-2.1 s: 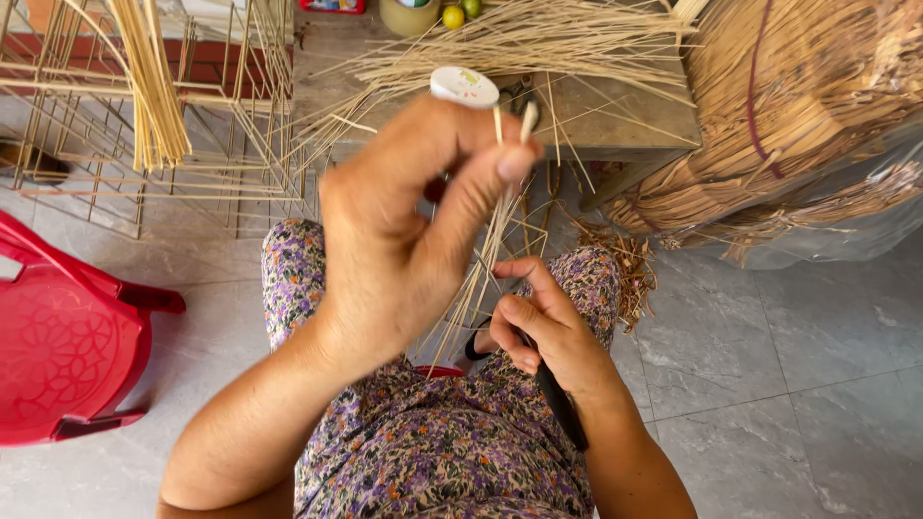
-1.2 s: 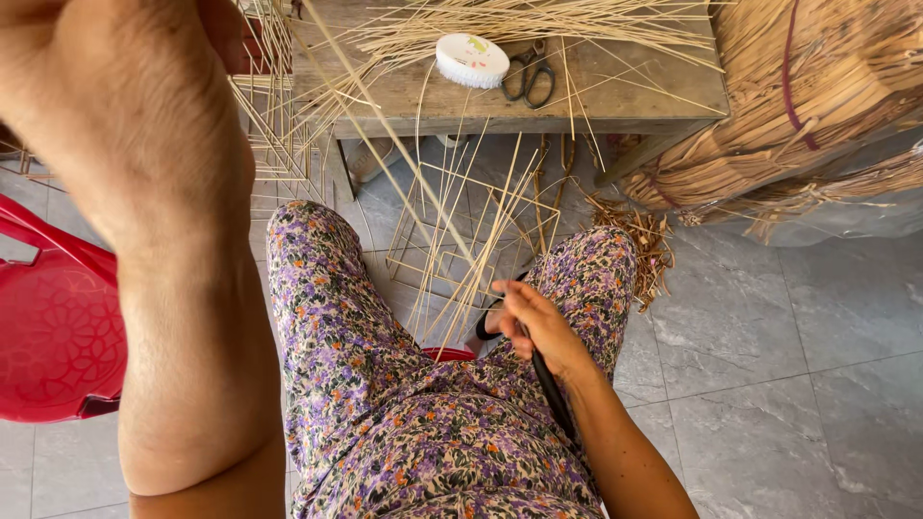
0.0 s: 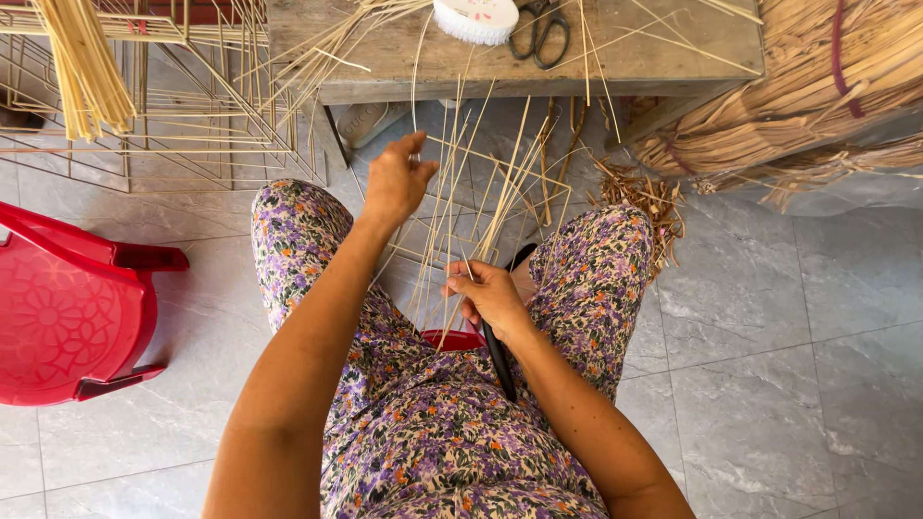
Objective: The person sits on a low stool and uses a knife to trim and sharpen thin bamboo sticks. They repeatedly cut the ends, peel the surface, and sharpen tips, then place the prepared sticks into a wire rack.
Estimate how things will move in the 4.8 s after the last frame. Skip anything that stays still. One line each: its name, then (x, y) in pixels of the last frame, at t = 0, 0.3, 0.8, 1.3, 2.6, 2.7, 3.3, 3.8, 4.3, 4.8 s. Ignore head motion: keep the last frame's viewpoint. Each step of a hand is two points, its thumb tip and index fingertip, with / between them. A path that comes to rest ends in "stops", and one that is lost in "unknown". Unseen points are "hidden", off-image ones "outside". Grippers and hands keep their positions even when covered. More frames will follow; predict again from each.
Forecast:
black-handled knife: (489, 334) (487, 336) (530, 337) (511, 297) (578, 386) (586, 368) (605, 403) (613, 409) (615, 394) (639, 380)
thin bamboo stick: hidden hidden hidden hidden (489, 266) (511, 284) (548, 354) (540, 355) (532, 360) (589, 272)
left hand: (436, 162)/(420, 133) (426, 228)/(411, 222) (437, 209)/(428, 192) (442, 229)/(424, 210) (468, 162)/(467, 118) (491, 192)/(491, 141) (563, 291)/(581, 246) (549, 290)/(581, 253) (548, 286)/(581, 251) (559, 297)/(587, 270)
right hand: (452, 279)/(448, 273) (452, 287)/(447, 273) (506, 273)/(495, 265) (481, 256)/(497, 258) (536, 319)/(517, 311) (579, 291)/(543, 271) (629, 346)/(585, 249) (622, 348)/(593, 265) (624, 324)/(594, 254) (653, 314)/(619, 246)

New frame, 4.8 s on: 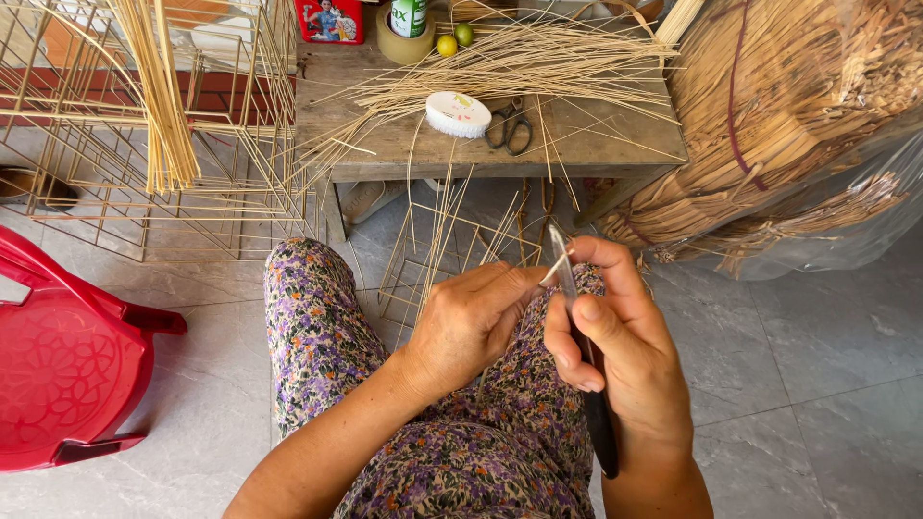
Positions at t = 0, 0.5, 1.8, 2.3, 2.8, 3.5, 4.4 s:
black-handled knife: (586, 353) (595, 377) (605, 396) (568, 399) (567, 393) (549, 397) (640, 340)
thin bamboo stick: (545, 280) (531, 327) (530, 322) (541, 254) (568, 211) (489, 151) (256, 75)
left hand: (527, 305)/(545, 280) (535, 295)/(541, 238) (588, 267)/(587, 251) (600, 169)/(584, 150) (596, 199)/(619, 184) (398, 33)/(427, 41) (322, 133)/(335, 101)
right hand: (587, 299)/(564, 258) (594, 309)/(567, 264) (601, 302)/(572, 260) (536, 307)/(514, 285) (540, 302)/(519, 280) (540, 317)/(521, 305) (607, 307)/(609, 295)

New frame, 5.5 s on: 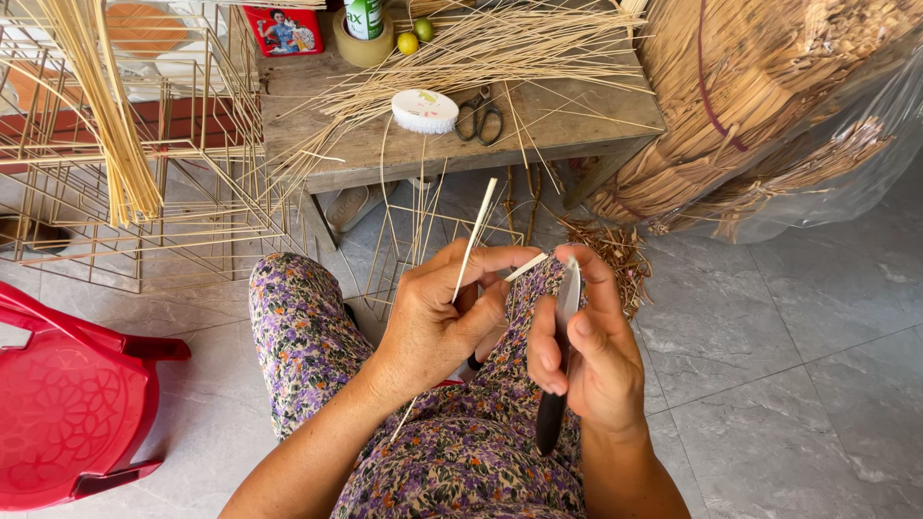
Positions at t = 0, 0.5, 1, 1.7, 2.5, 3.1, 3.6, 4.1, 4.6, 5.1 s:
black-handled knife: (560, 355) (544, 371) (540, 374) (534, 374) (543, 381) (544, 383) (544, 383) (542, 380) (534, 371) (540, 369)
thin bamboo stick: (469, 257) (473, 275) (474, 290) (487, 313) (475, 296) (479, 303) (488, 311) (492, 310) (486, 305) (512, 271)
left hand: (502, 290)/(529, 260) (502, 297)/(525, 261) (496, 301)/(518, 262) (496, 304)/(511, 267) (501, 292)/(513, 263) (504, 291)/(516, 266) (501, 304)/(519, 268) (502, 306)/(517, 269) (500, 289)/(504, 267) (495, 289)/(500, 258)
right hand: (590, 314)/(564, 250) (571, 320)/(550, 262) (567, 318)/(544, 262) (555, 309)/(532, 260) (566, 323)/(541, 263) (571, 324)/(544, 262) (571, 321)/(545, 263) (567, 316)/(543, 263) (547, 303)/(522, 257) (535, 295)/(508, 255)

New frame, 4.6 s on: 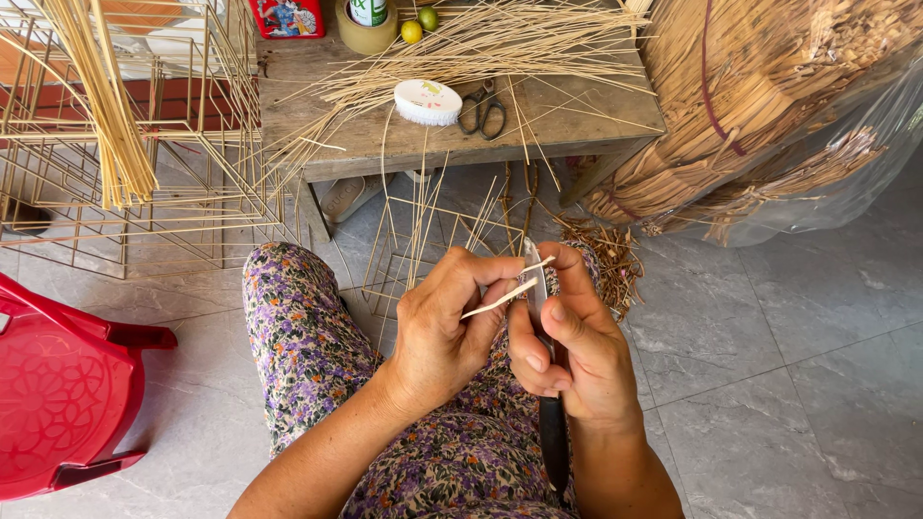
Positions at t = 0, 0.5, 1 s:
thin bamboo stick: (499, 301) (526, 267) (571, 249)
left hand: (513, 285)/(520, 262) (508, 285)/(515, 254) (528, 280)/(553, 225)
right hand: (562, 300)/(537, 253) (548, 292)/(521, 251) (556, 266)/(525, 237)

